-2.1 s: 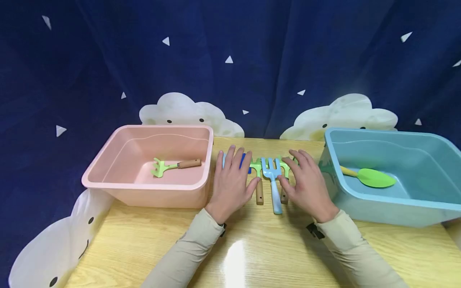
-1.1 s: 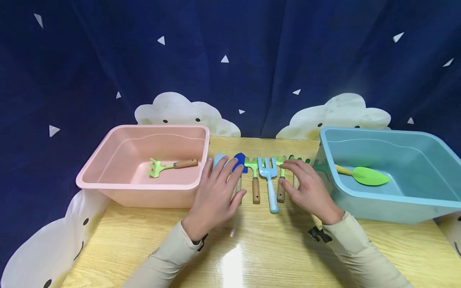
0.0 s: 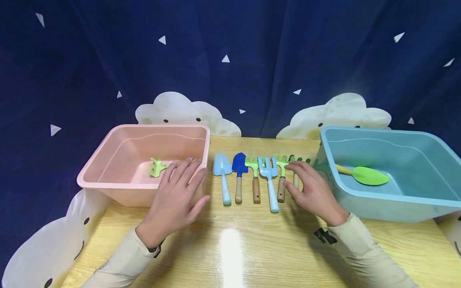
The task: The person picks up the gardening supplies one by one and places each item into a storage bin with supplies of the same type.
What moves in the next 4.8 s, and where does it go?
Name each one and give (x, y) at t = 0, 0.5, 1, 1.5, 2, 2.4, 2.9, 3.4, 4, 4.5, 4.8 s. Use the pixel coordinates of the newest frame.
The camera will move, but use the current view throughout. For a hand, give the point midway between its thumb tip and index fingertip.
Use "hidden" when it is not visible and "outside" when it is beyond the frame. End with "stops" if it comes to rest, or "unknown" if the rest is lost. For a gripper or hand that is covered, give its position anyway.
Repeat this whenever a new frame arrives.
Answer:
left hand: (209, 182) (176, 177) (161, 182) stops
right hand: (286, 175) (279, 175) (271, 178) (270, 179) (260, 178) (250, 179) (241, 184) (240, 189) (258, 185) (263, 184) (265, 183)

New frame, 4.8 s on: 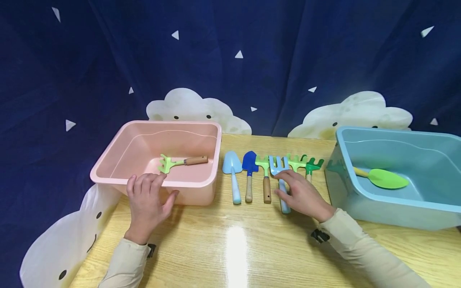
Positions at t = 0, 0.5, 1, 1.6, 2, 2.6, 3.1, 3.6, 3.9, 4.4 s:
right hand: (276, 184) (294, 182) (307, 182) (309, 181) (311, 178) (311, 177) (309, 175) (312, 173) (314, 170) (312, 167)

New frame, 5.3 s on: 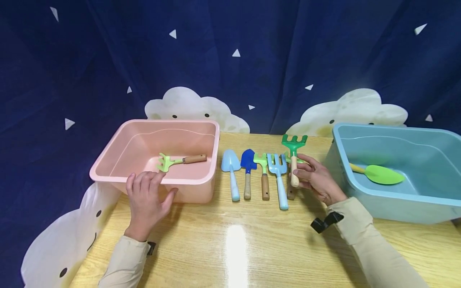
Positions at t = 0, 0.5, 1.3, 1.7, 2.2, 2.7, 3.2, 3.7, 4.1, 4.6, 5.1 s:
dark green toy rake with pale wooden handle: (294, 158) (286, 158) (275, 151) (260, 143) (237, 136) (208, 132) (184, 133) (175, 140) (175, 142) (173, 146) (185, 174)
right hand: (298, 162) (290, 163) (281, 155) (268, 148) (244, 142) (216, 136) (194, 137) (182, 144) (182, 149) (180, 153) (188, 142)

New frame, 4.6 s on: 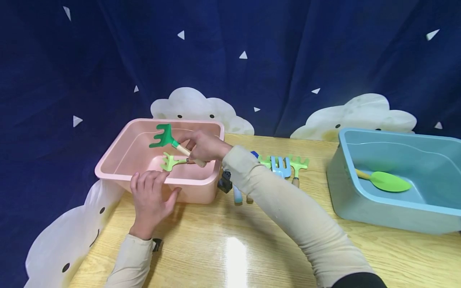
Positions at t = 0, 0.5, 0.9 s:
dark green toy rake with pale wooden handle: (178, 146) (189, 174) (189, 174)
right hand: (185, 153) (192, 142) (209, 137)

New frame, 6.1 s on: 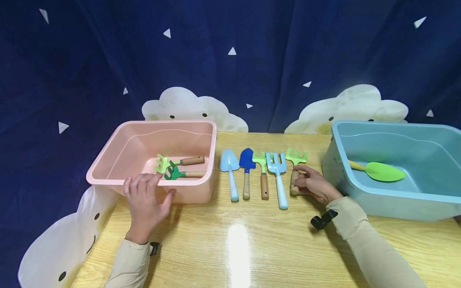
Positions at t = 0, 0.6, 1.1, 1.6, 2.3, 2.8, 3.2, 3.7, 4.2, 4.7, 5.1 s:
light green toy rake with brown wooden handle: (295, 171) (295, 170) (297, 163) (296, 160) (283, 153) (270, 147) (256, 143) (249, 144) (244, 137) (229, 131) (210, 132)
right hand: (295, 174) (295, 173) (297, 166) (295, 164) (284, 159) (271, 156) (259, 154) (253, 153) (247, 147) (232, 141) (215, 141)

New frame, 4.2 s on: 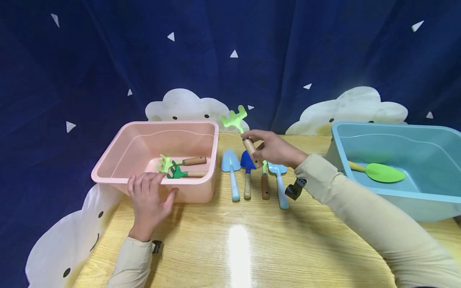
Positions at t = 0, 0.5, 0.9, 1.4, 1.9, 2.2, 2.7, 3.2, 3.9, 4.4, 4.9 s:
light green toy rake with brown wooden handle: (246, 138) (230, 131) (212, 132) (192, 137) (177, 139) (176, 143) (177, 146) (174, 147) (176, 175) stops
right hand: (248, 147) (234, 141) (216, 141) (199, 146) (186, 149) (185, 152) (184, 153) (181, 156) (195, 137) (216, 140) (229, 151)

